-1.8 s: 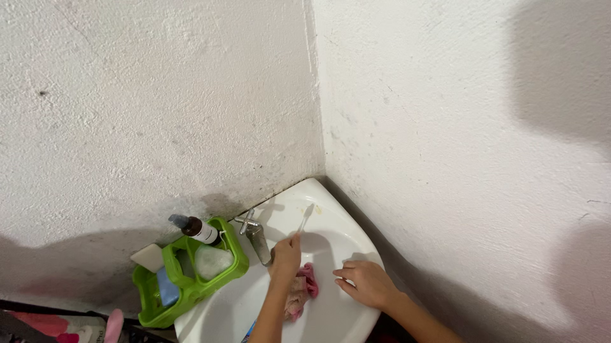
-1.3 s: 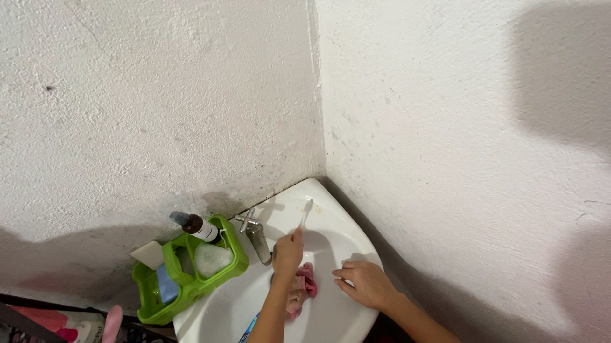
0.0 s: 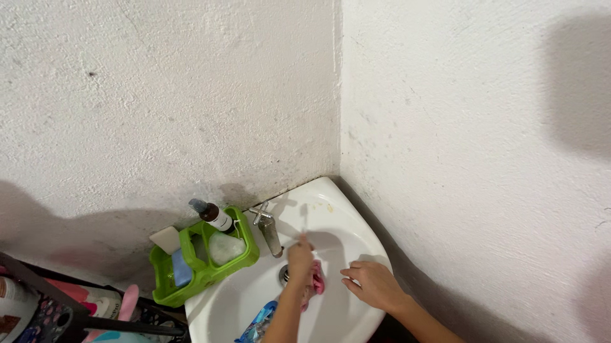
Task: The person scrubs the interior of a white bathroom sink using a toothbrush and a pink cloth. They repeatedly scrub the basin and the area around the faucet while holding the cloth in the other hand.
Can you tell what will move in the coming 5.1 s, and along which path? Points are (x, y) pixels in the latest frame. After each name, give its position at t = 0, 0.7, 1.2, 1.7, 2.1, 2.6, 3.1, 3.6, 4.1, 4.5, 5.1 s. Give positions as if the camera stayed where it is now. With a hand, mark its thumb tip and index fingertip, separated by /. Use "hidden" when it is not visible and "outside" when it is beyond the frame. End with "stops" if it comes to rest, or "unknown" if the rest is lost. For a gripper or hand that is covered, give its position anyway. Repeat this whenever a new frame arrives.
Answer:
white toothbrush: (304, 227) (323, 207) (326, 201) (334, 200) (335, 200) (332, 200) (298, 209) (339, 209) (296, 203) (339, 203) (297, 209)
left hand: (303, 231)/(314, 245) (323, 206)/(322, 218) (321, 202)/(309, 210) (329, 203)/(323, 212) (329, 200)/(317, 205) (330, 204)/(327, 214) (298, 212)/(297, 223) (338, 216)/(332, 226) (301, 223)/(293, 204) (339, 218)/(334, 206) (302, 228)/(290, 209)

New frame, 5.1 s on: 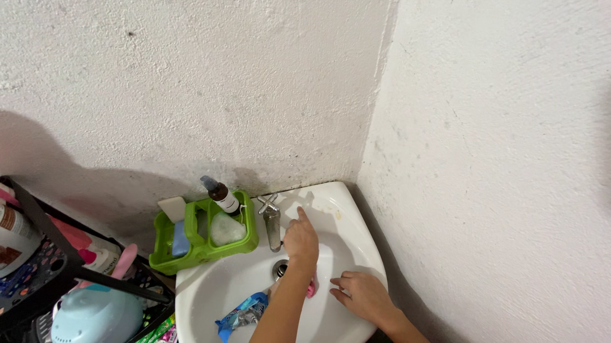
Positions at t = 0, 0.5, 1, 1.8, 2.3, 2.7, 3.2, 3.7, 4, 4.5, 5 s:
white toothbrush: (302, 208) (342, 236) (301, 210) (325, 226) (358, 254) (317, 215) (355, 256) (331, 233) (330, 239) (319, 235) (281, 239)
left hand: (303, 228)/(295, 206) (331, 261)/(333, 232) (302, 230)/(295, 207) (310, 251)/(317, 225) (343, 272)/(350, 249) (307, 238)/(310, 216) (335, 282)/(346, 250) (316, 256)/(323, 231) (309, 263)/(319, 239) (308, 263)/(309, 235) (282, 266)/(275, 233)
right hand: (333, 292)/(334, 285) (334, 292)/(337, 289) (334, 289)/(334, 283) (339, 295)/(338, 290) (342, 296)/(344, 295) (339, 293)/(338, 289) (336, 296)/(338, 293) (330, 310)/(330, 303) (331, 306)/(331, 295) (328, 287)/(329, 278) (329, 287)/(331, 279)

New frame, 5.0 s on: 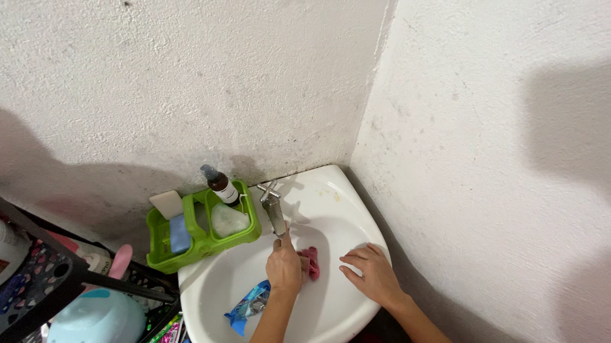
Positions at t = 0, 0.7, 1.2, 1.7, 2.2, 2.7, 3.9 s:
white toothbrush: (287, 227) (301, 213) (327, 214) (330, 199) (330, 209) (365, 230) (318, 199)
left hand: (290, 254)/(281, 222) (307, 247)/(293, 215) (322, 247)/(317, 215) (330, 226)/(322, 198) (318, 237)/(323, 206) (346, 260)/(359, 227) (314, 221)/(313, 197)
right hand: (343, 269)/(343, 261) (345, 274)/(343, 265) (345, 275)/(342, 266) (346, 277)/(345, 270) stops

